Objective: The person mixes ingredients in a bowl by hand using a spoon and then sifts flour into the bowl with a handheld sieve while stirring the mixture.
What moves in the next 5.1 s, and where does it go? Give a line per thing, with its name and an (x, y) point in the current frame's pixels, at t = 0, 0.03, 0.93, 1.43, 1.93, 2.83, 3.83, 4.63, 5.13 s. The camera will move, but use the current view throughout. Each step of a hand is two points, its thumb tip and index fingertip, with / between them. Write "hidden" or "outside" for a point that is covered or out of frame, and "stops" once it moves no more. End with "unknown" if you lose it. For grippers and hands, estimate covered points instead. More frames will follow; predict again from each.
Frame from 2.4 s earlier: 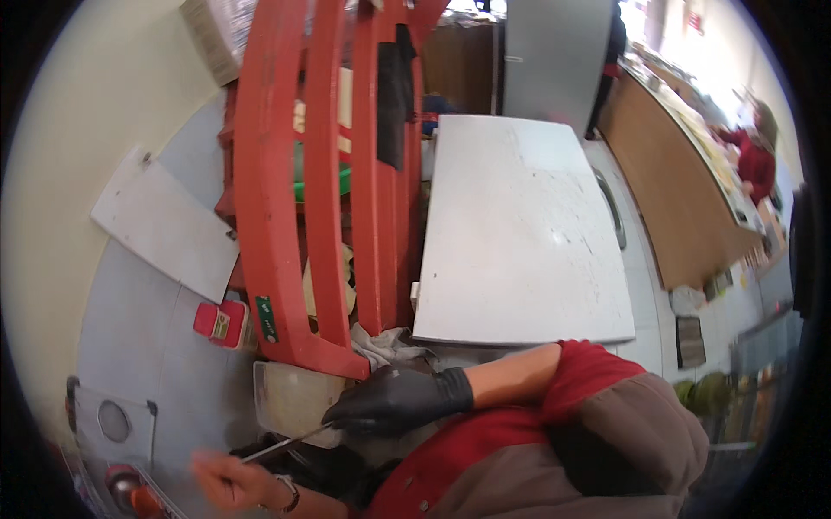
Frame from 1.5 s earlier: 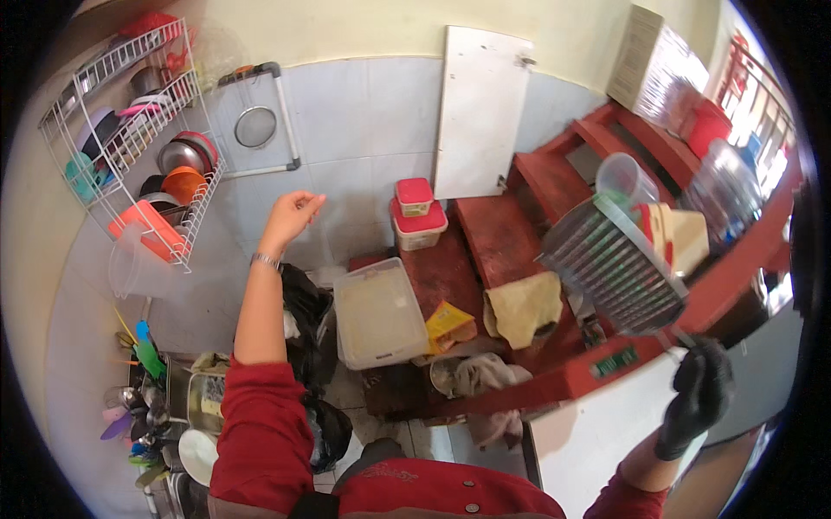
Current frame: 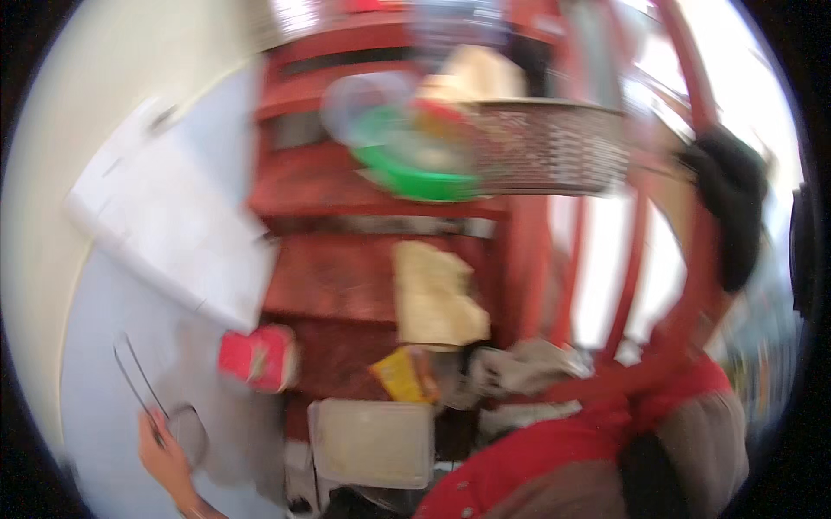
rectangular perforated metal skimmer: (548, 148) (518, 147) (656, 262) (663, 263) (663, 263) hidden hidden hidden hidden
round mesh sieve with wire handle: (186, 435) (207, 428) (574, 341) (682, 263) (740, 271) (763, 276) (773, 256) (754, 205) (744, 170)
left hand: (146, 419)/(140, 416) (169, 413)/(164, 410) unknown
right hand: (672, 148)/(660, 134) (673, 143)/(660, 129) (660, 280)/(655, 286) (694, 292)/(691, 287) (729, 306)/(718, 308) (748, 304)/(747, 302) (767, 273)/(766, 276) (751, 222)/(750, 224) (739, 188)/(738, 190)

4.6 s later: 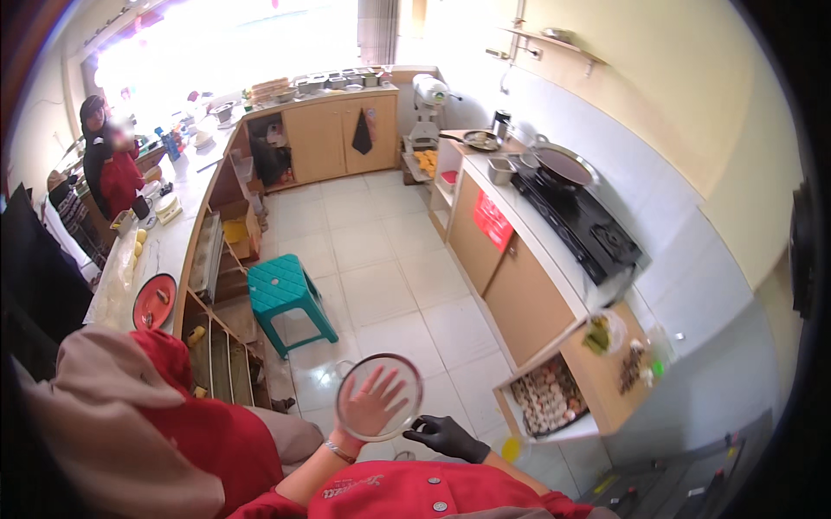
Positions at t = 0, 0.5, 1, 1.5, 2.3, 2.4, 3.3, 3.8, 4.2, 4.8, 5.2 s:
round mesh sieve with wire handle: (380, 397) (374, 235) (291, 203) (289, 183) (203, 128) (210, 122) (234, 119) (182, 124) (180, 162) (184, 160) (189, 161)
metal tablespoon: hidden hidden hidden (256, 105) (256, 105) (256, 105) (260, 106) (263, 108) (245, 107) (230, 121) (232, 123)
left hand: (349, 377)/(383, 366) (374, 252)/(400, 241) (313, 195)/(323, 202) (298, 190)/(299, 195) (253, 137)/(248, 142) (254, 131)/(247, 136) (261, 116)/(253, 120) (194, 128)/(194, 131) (192, 160)/(188, 168) (196, 162)/(198, 162) (204, 159)/(199, 167)
right hand: (409, 436)/(414, 432) (394, 273)/(395, 282) (353, 220)/(355, 227) (359, 176)/(357, 182) (303, 111)/(307, 113) (304, 97)/(307, 98) (260, 118)/(262, 118) (267, 118)/(268, 120) (249, 117)/(248, 118) (238, 128)/(234, 128) (235, 131)/(234, 134)

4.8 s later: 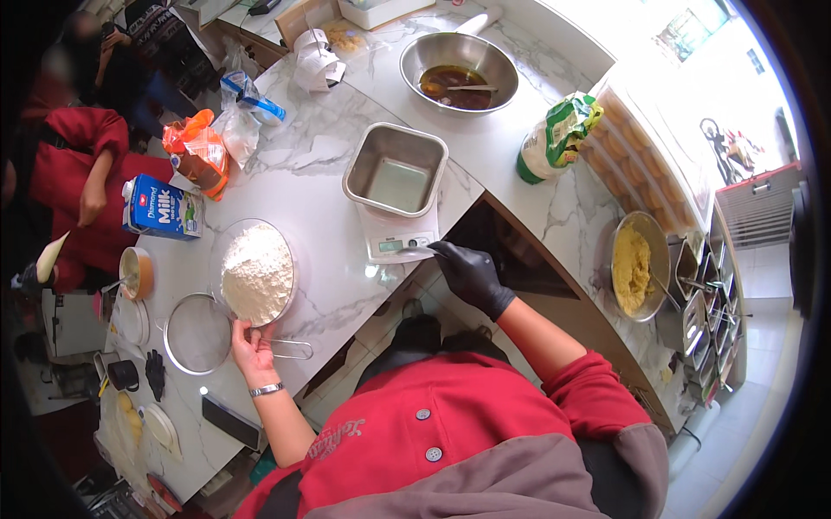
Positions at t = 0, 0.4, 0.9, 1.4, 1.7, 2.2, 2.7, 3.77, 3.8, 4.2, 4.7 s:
round mesh sieve with wire handle: (199, 333) (209, 356) (249, 375) (281, 395) (337, 363) (452, 225) (466, 205) (445, 227) (439, 228) (461, 214) (516, 179)
metal tablespoon: (415, 250) (436, 222) (556, 287) (644, 340) (634, 337) (632, 360) (626, 361) (619, 249) (616, 251) (589, 243) (607, 238)
clear bowl of flour: (256, 271) (276, 297) (319, 307) (350, 315) (465, 299) (557, 237) (563, 209) (570, 217) stops
left hand: (241, 319)/(245, 325) (256, 345)/(248, 328) (302, 353)/(294, 338) (324, 350)/(322, 347) (409, 336)/(403, 329) (514, 257)/(506, 234) (527, 232)/(519, 215) (472, 290)/(458, 295) (467, 293)/(453, 298) (462, 281)/(447, 289) (498, 237)/(484, 243)
right hand: (438, 260)/(430, 243) (431, 238)/(431, 227) (541, 295)/(531, 299) (614, 335)/(609, 339) (598, 338)/(597, 341) (598, 352)/(597, 358) (594, 358)/(593, 364) (614, 261)/(615, 251) (612, 259)/(613, 250) (584, 251)/(578, 248) (599, 266)/(596, 252)

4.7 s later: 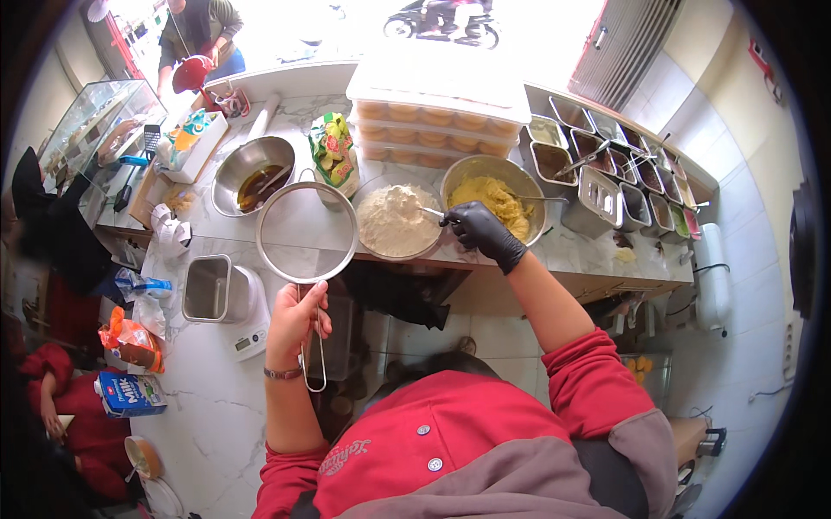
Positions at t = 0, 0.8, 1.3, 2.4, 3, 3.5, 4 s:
round mesh sieve with wire handle: (306, 232) (472, 186) (493, 197) (489, 185) (496, 187) (472, 185) (491, 184)
metal tablespoon: (427, 210) (500, 185) (514, 201) hidden (538, 231) (530, 199) (543, 205)
left hand: (322, 283)/(321, 293) (473, 230)/(467, 236) (491, 242)/(486, 248) (469, 223)/(468, 223) (487, 233)/(481, 237) (491, 225)/(496, 226) (454, 210)/(465, 220)
right hand: (455, 235)/(442, 225) (532, 195)/(526, 207) (537, 231)/(538, 225) (532, 236)/(533, 227) (539, 253)/(542, 240) (511, 236)/(511, 244) (519, 253)/(523, 253)

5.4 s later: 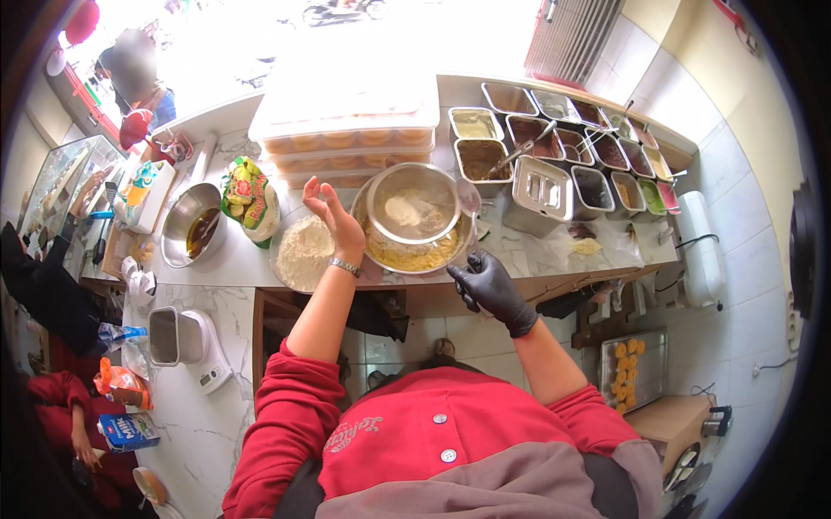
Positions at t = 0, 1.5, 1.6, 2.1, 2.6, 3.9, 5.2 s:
round mesh sieve with wire handle: (413, 204) (419, 199) (404, 212) (418, 191) (394, 209) (243, 271) (419, 236)
metal tablespoon: (471, 217) (471, 223) (461, 234) (471, 229) (511, 212) (342, 231) hidden
left hand: (322, 187)/(316, 178) (323, 190)/(319, 183) (323, 191)/(319, 183) (423, 237)/(437, 247) (391, 264)/(406, 279) (261, 317)/(277, 326) (422, 266)/(422, 283)
right hand: (452, 271)/(458, 268) (448, 275)/(455, 278) (444, 279)/(453, 283) (438, 282)/(444, 281) (507, 246)/(495, 261) (376, 256)/(366, 249) (341, 189)/(336, 187)

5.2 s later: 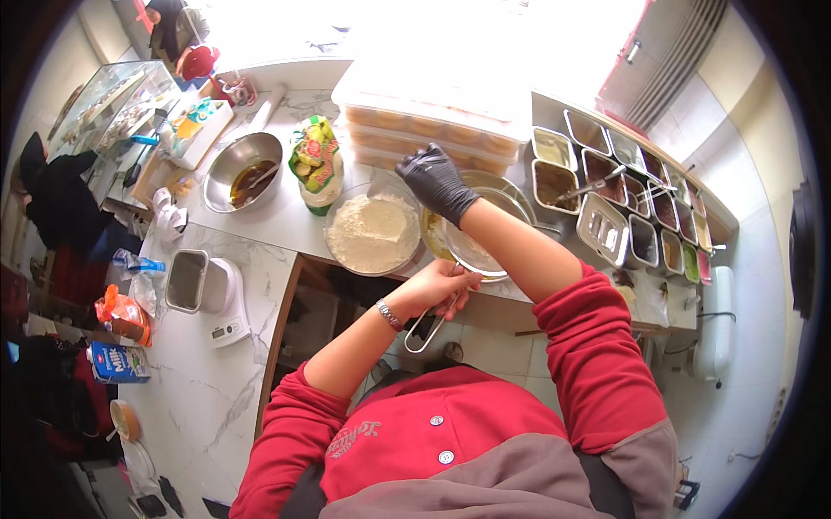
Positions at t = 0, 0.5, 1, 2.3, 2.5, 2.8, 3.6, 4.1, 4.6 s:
round mesh sieve with wire handle: (483, 244) (477, 238) (473, 219) (478, 231) (475, 227) (478, 221) (473, 216) (471, 216) (469, 211)
metal tablespoon: hidden (396, 204) (470, 191) (402, 198) (447, 185) (491, 200) (527, 228) (521, 228) (464, 289)
left hand: (480, 275)/(474, 290) (476, 276)/(470, 291) (466, 262)/(462, 276) (477, 273)/(472, 287) (468, 270)/(464, 284) (467, 265)/(464, 280) (465, 267)/(462, 279) (466, 270)/(459, 279) (463, 262)/(453, 273)
right hand: (413, 177)/(408, 173) (416, 195)/(417, 196) (497, 183)/(495, 184) (427, 188)/(426, 188) (474, 176)/(473, 177) (523, 205)/(522, 198) (537, 249)/(535, 233) (538, 251)/(535, 240) (487, 305)/(482, 298)

